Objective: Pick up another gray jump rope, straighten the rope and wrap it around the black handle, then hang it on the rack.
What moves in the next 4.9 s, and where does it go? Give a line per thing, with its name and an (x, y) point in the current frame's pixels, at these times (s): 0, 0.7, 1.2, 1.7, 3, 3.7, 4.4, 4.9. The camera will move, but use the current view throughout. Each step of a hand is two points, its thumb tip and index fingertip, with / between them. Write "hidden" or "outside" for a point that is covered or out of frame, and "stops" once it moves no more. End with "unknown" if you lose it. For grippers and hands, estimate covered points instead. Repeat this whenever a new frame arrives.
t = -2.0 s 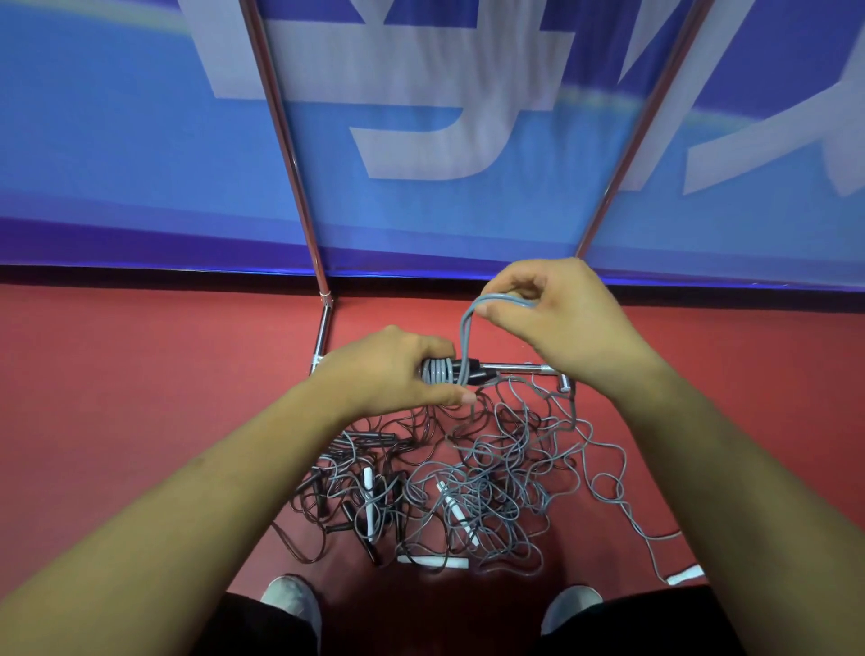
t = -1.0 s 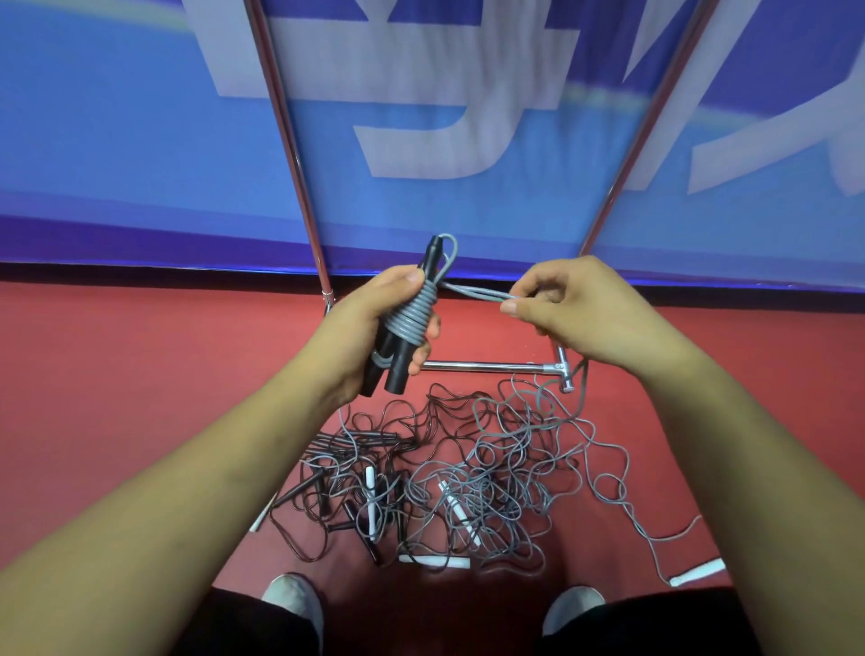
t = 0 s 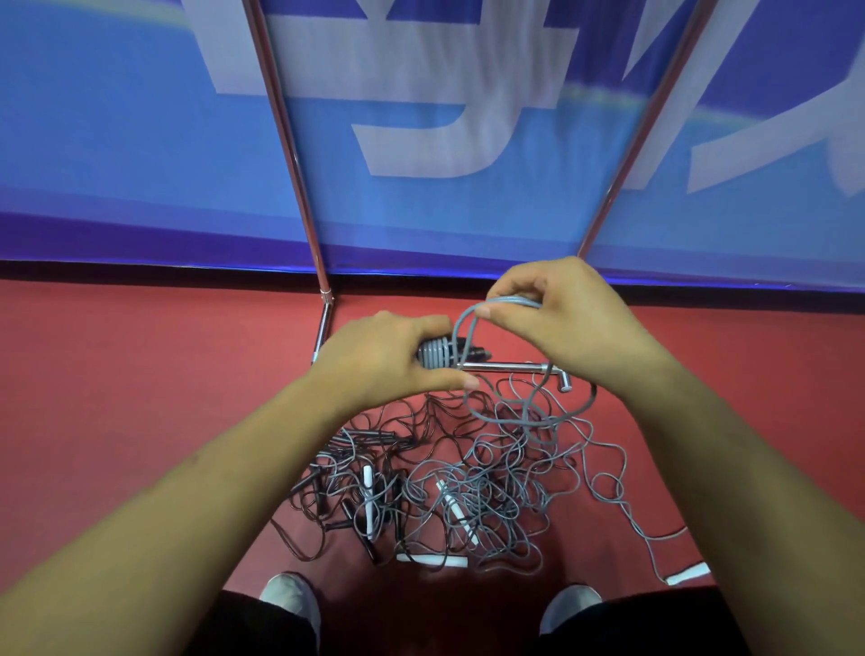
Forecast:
gray jump rope with black handles: (435, 353) (423, 340) (405, 317) (408, 326) (429, 329) (414, 334) (430, 354) (401, 321)
left hand: (477, 378)/(454, 342) (445, 298)/(452, 296) (422, 264)/(431, 273) (436, 344)/(428, 305) (444, 278)/(476, 266) (435, 346)/(430, 305) (466, 311)/(452, 313) (407, 250)/(427, 265)
right hand: (477, 306)/(489, 318) (485, 294)/(482, 324) (485, 308)/(488, 324) (456, 337)/(464, 352) (475, 304)/(470, 323) (453, 357)/(473, 371) (471, 313)/(464, 330) (467, 316)/(460, 319)

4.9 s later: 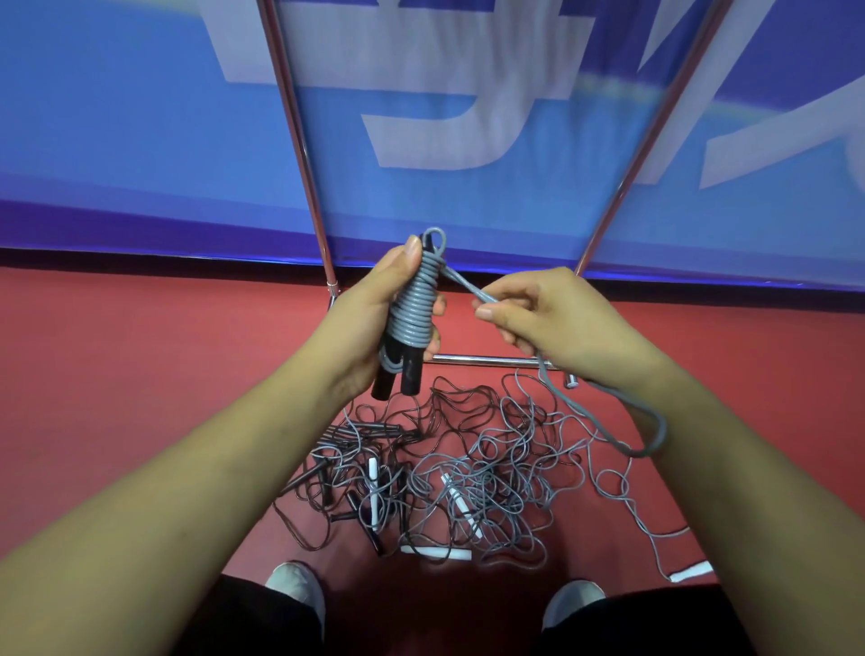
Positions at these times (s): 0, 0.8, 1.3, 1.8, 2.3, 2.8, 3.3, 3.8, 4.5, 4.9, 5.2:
gray jump rope with black handles: (412, 312) (419, 300) (445, 356) (412, 327) (400, 307) (431, 325) (398, 312) (391, 325) (462, 368) (454, 311) (439, 343)
left hand: (420, 241)/(439, 257) (449, 306)/(435, 269) (477, 378)/(492, 357) (443, 266)/(459, 289) (427, 268)/(435, 252) (447, 347)/(448, 302) (424, 260)/(447, 260) (425, 285)/(429, 294) (493, 405)/(477, 373) (481, 329)/(483, 301) (469, 272)/(486, 286)
right hand: (479, 309)/(471, 311) (462, 354)/(470, 360) (477, 318)/(479, 331) (482, 302)/(457, 299) (483, 305)/(469, 318) (468, 348)/(483, 361) (487, 329)/(490, 343) (469, 339)/(510, 354) (479, 329)/(477, 326) (492, 295)/(513, 303) (492, 294)/(502, 303)

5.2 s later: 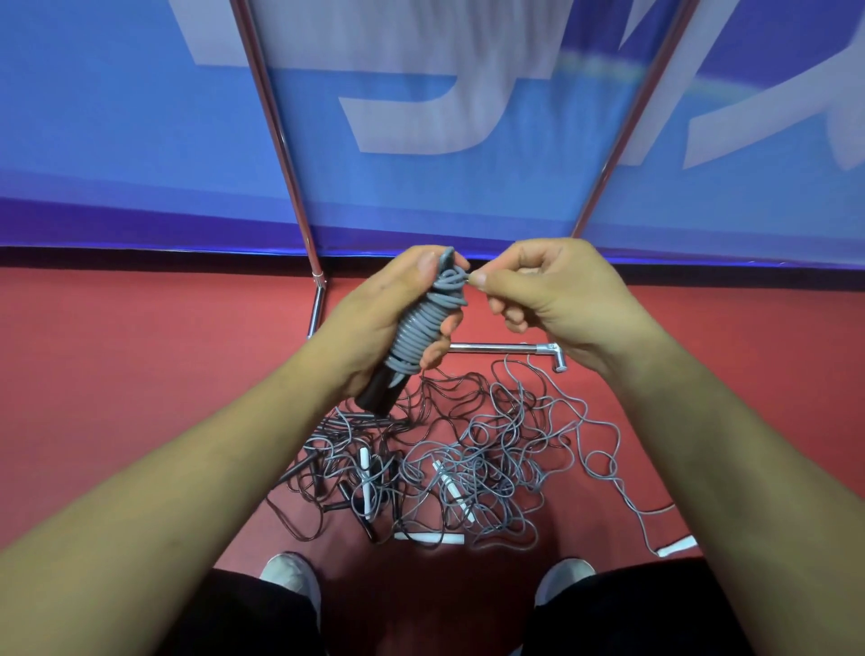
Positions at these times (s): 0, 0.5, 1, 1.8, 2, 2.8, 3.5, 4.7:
left hand: (447, 255)/(465, 270) (420, 240)/(462, 271) (429, 247)/(474, 278) (458, 286)/(465, 304) (449, 272)/(467, 297) (442, 271)/(464, 279) (454, 271)/(463, 300) (443, 292)/(458, 305)
right hand: (472, 278)/(483, 287) (487, 241)/(463, 220) (480, 252)/(473, 243) (472, 287)/(456, 257) (470, 269)/(466, 243) (469, 285)/(461, 275) (471, 284)/(469, 292) (459, 293)/(451, 293)

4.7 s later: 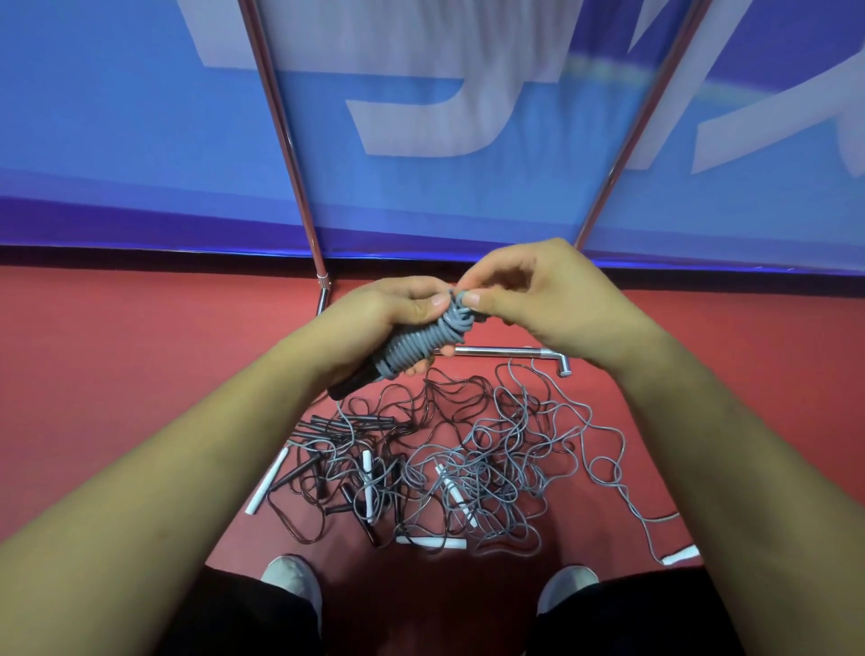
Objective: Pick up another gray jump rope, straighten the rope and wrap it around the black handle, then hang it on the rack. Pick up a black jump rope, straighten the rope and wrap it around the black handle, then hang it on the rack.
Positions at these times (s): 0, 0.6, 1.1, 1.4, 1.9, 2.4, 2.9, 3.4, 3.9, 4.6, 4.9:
gray jump rope with black handles: (419, 341) (445, 316) (499, 93) outside outside outside outside stops
black jump rope with black handles: hidden hidden hidden hidden hidden hidden hidden (443, 376) (443, 376) (403, 385) (397, 385)
left hand: (449, 297)/(464, 310) (480, 257)/(483, 269) (550, 62)/outside outside outside outside outside (387, 251)/(375, 250) (389, 421)/(382, 419) (384, 436)/(383, 423) (382, 395)/(377, 374)
right hand: (465, 298)/(458, 298) (523, 207)/(518, 208) outside outside outside outside outside (463, 246)/(478, 245) (450, 403)/(463, 409) (427, 442)/(435, 437) (438, 420)/(447, 409)

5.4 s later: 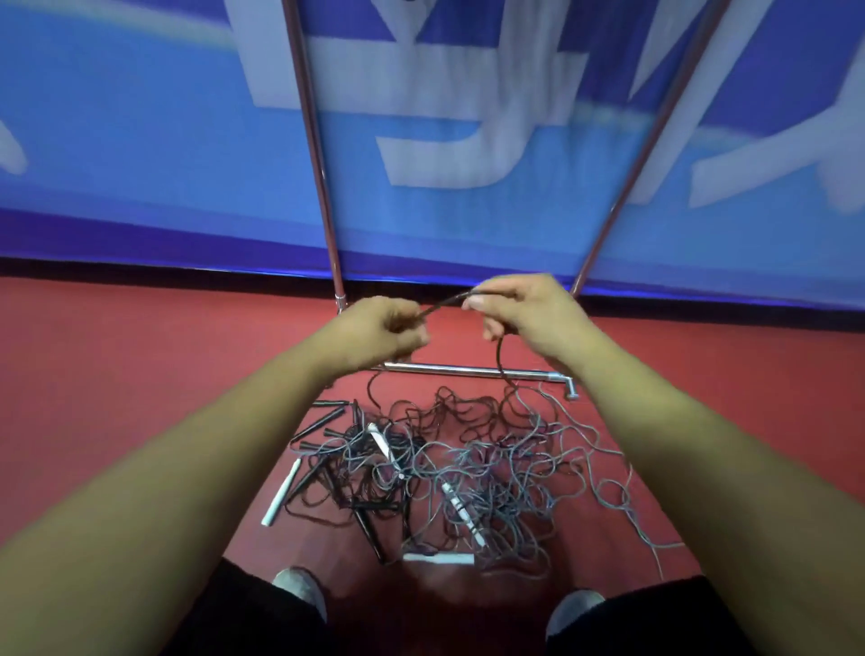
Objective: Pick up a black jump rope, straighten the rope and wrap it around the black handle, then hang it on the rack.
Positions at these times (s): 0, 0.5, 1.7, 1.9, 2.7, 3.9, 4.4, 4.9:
black jump rope with black handles: (446, 303) (446, 339) (453, 337) (473, 340) (465, 278) (414, 273) (430, 294) (399, 258)
left hand: (424, 337)/(420, 342) (399, 293)/(388, 305) (410, 325)/(417, 321) (446, 338)/(454, 335) (404, 284)/(412, 300) (390, 259)/(384, 265) (444, 318)/(451, 320) (368, 230)/(368, 241)
right hand: (472, 306)/(466, 314) (554, 334)/(530, 309) (499, 385)/(508, 307) (464, 351)/(462, 358) (545, 295)/(550, 308) (515, 356)/(526, 375) (468, 342)/(472, 346) (532, 348)/(542, 358)

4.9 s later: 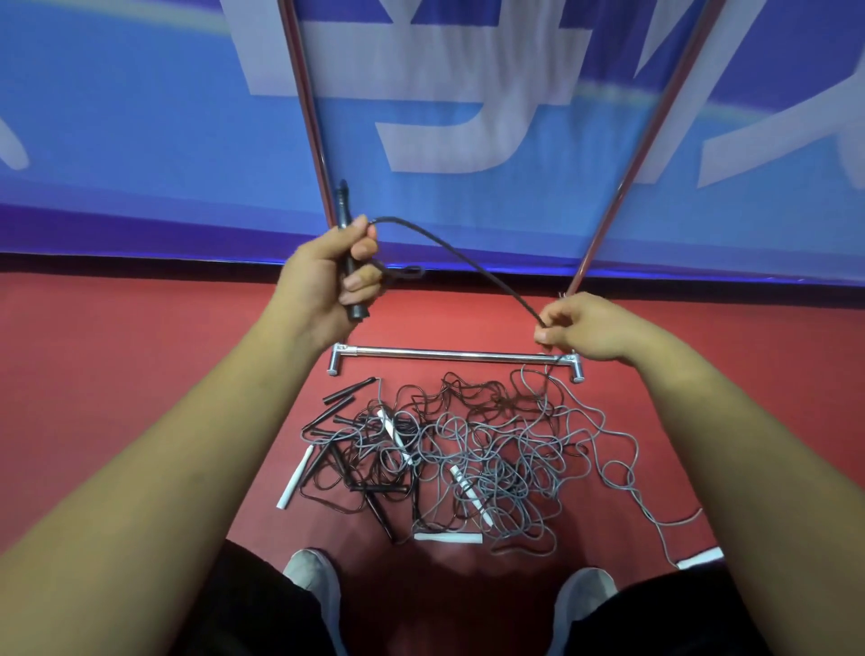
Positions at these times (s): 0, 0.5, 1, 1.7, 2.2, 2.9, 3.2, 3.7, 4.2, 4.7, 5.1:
black jump rope with black handles: (399, 257) (442, 309) (399, 271) (430, 279) (410, 309) (404, 297) (440, 306) (403, 282) (435, 298) (411, 305) (437, 287)
left hand: (369, 226)/(369, 237) (450, 321)/(454, 325) (338, 233)/(338, 241) (417, 261)/(407, 278) (401, 269)/(409, 262) (362, 254)/(367, 259) (461, 311)/(458, 323) (351, 240)/(354, 233) (440, 262)/(416, 280) (404, 241)/(415, 239) (429, 245)/(426, 266)
right hand: (535, 337)/(545, 347) (463, 320)/(468, 327) (559, 351)/(568, 361) (496, 335)/(507, 345) (481, 325)/(479, 335) (518, 314)/(516, 332) (467, 300)/(468, 316) (517, 311)/(515, 319) (480, 329)/(485, 342) (482, 296)/(470, 310) (502, 357)/(506, 364)

